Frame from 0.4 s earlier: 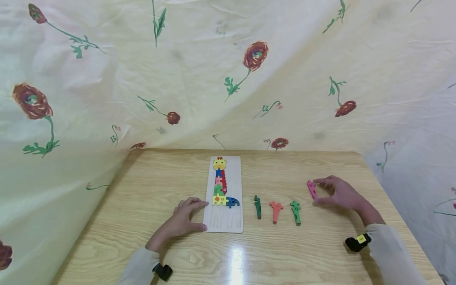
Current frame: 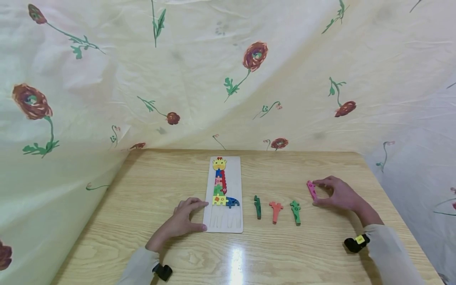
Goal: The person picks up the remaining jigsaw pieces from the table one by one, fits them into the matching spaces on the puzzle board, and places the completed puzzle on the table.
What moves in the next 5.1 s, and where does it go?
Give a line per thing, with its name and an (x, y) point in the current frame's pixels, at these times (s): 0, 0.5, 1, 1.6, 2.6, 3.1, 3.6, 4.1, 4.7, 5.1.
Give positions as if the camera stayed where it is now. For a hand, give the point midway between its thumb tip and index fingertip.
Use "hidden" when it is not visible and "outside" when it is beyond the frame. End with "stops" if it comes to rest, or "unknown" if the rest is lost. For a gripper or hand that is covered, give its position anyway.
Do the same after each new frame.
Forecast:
pink puzzle piece: (312, 190) (312, 189) (313, 189) (310, 184) (276, 185) (259, 189) (243, 193) (231, 200) (222, 207) (217, 209)
right hand: (321, 193) (321, 193) (321, 192) (318, 189) (284, 189) (267, 193) (250, 197) (238, 205) (229, 210) (224, 213)

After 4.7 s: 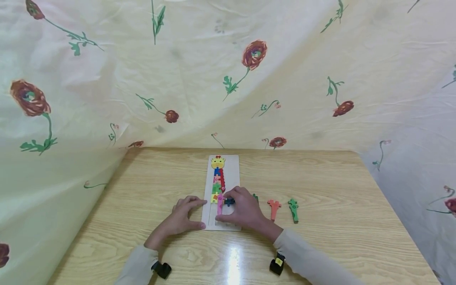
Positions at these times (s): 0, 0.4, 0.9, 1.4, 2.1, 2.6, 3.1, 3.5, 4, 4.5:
pink puzzle piece: (220, 205) (215, 207) (214, 208) (214, 210) (212, 211) stops
right hand: (227, 208) (222, 211) (221, 212) (221, 214) (219, 215) (219, 215) (222, 212) (237, 202) (267, 196) (291, 199)

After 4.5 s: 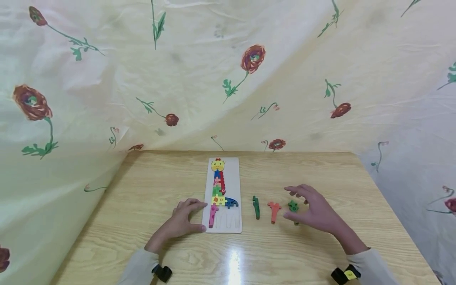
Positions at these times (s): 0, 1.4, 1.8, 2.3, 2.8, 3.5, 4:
light green puzzle piece: (294, 210) (294, 210) (294, 211) (294, 211) (295, 208) (279, 200) (263, 199)
right hand: (291, 201) (302, 212) (302, 214) (302, 214) (302, 211) (287, 203) (270, 202)

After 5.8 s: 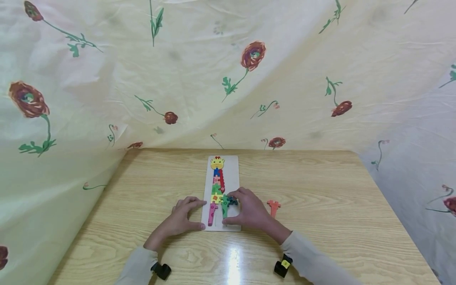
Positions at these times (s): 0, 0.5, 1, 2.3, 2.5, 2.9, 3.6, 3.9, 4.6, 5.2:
light green puzzle piece: (225, 207) (220, 210) (219, 211) (219, 212) stops
right hand: (232, 210) (228, 212) (226, 213) (225, 215) (225, 214) (226, 213) (246, 206) (263, 202) (281, 206) (281, 211)

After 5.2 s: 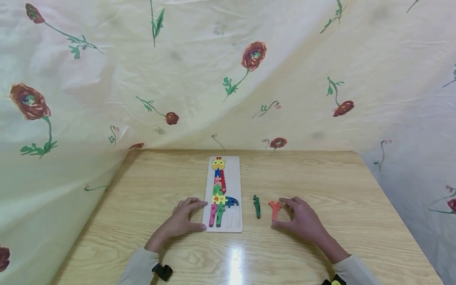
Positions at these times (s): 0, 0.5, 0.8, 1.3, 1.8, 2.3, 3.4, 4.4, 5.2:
orange puzzle piece: (275, 211) (275, 211) (275, 211) (276, 211) (277, 209) (274, 206) (249, 207) (232, 211) (231, 213)
right hand: (283, 213) (282, 215) (283, 215) (283, 215) (283, 214) (281, 210) (256, 211) (240, 214) (238, 216)

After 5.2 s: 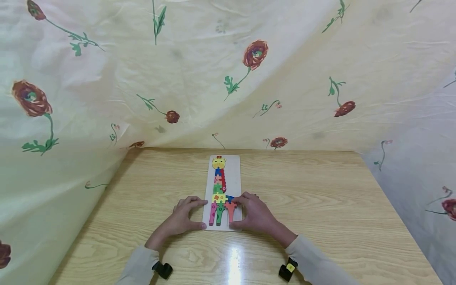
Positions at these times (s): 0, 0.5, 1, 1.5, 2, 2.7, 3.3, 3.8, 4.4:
right hand: (238, 214) (237, 215) (237, 215) (237, 215) (247, 210) (264, 205) stops

